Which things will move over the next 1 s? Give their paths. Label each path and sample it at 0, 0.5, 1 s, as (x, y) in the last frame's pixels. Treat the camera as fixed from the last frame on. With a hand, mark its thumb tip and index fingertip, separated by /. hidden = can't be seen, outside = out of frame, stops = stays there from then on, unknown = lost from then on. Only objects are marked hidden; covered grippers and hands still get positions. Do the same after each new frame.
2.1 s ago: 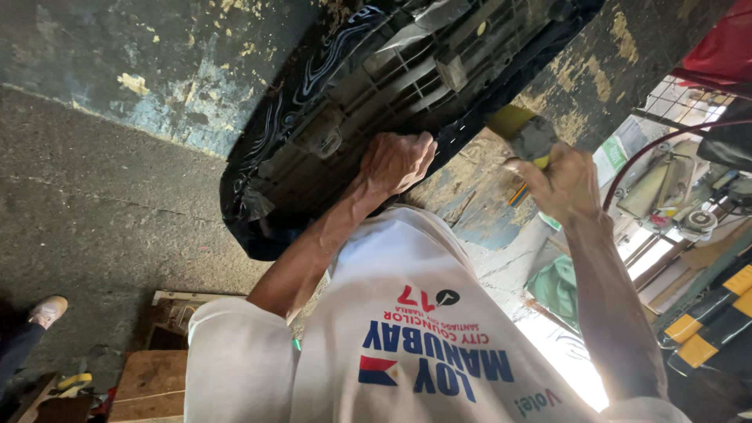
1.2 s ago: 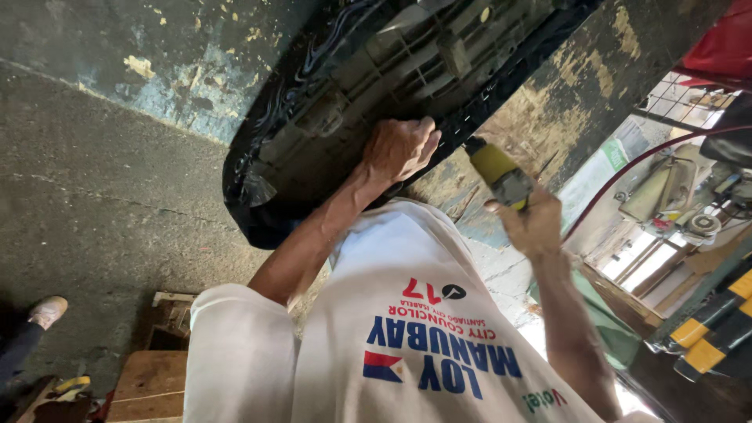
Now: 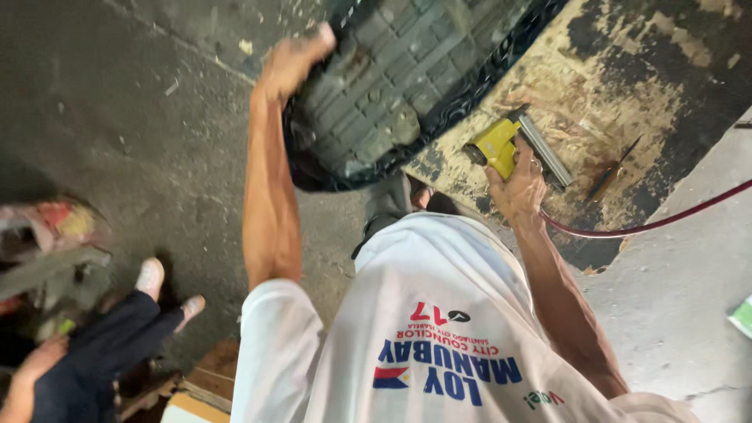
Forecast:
motorcycle seat with black swirl-patterned cover: (417, 53) (436, 69) (436, 73)
yellow pneumatic staple gun with red hose: (511, 147) (520, 148) (551, 158)
left hand: (330, 41)/(318, 54) (355, 82)/(345, 88) (407, 140)/(398, 133)
right hand: (489, 172)/(520, 136) (511, 172)/(534, 145) (549, 174)/(555, 177)

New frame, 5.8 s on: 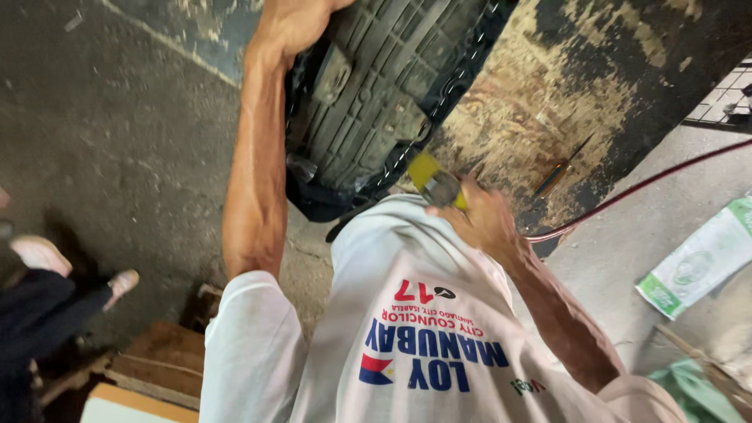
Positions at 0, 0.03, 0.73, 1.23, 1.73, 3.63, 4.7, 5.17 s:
motorcycle seat with black swirl-patterned cover: (399, 48) (399, 48) (398, 49) (404, 49) (403, 54) hidden hidden outside
yellow pneumatic staple gun with red hose: (438, 186) (443, 187) (515, 140) (522, 148) stops
right hand: (430, 210)/(450, 175) (435, 210)/(454, 177) (464, 169)/(490, 143) (417, 157)/(421, 154) (416, 147)/(421, 149) outside unknown

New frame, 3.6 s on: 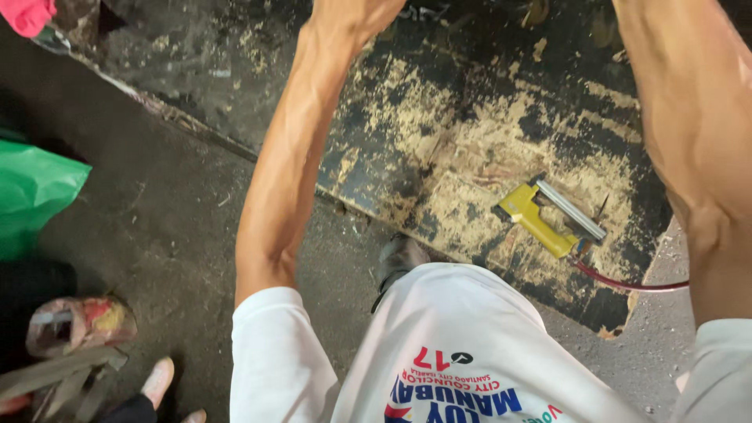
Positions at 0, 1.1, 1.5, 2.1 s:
motorcycle seat with black swirl-patterned cover: hidden hidden (407, 5) (414, 132)

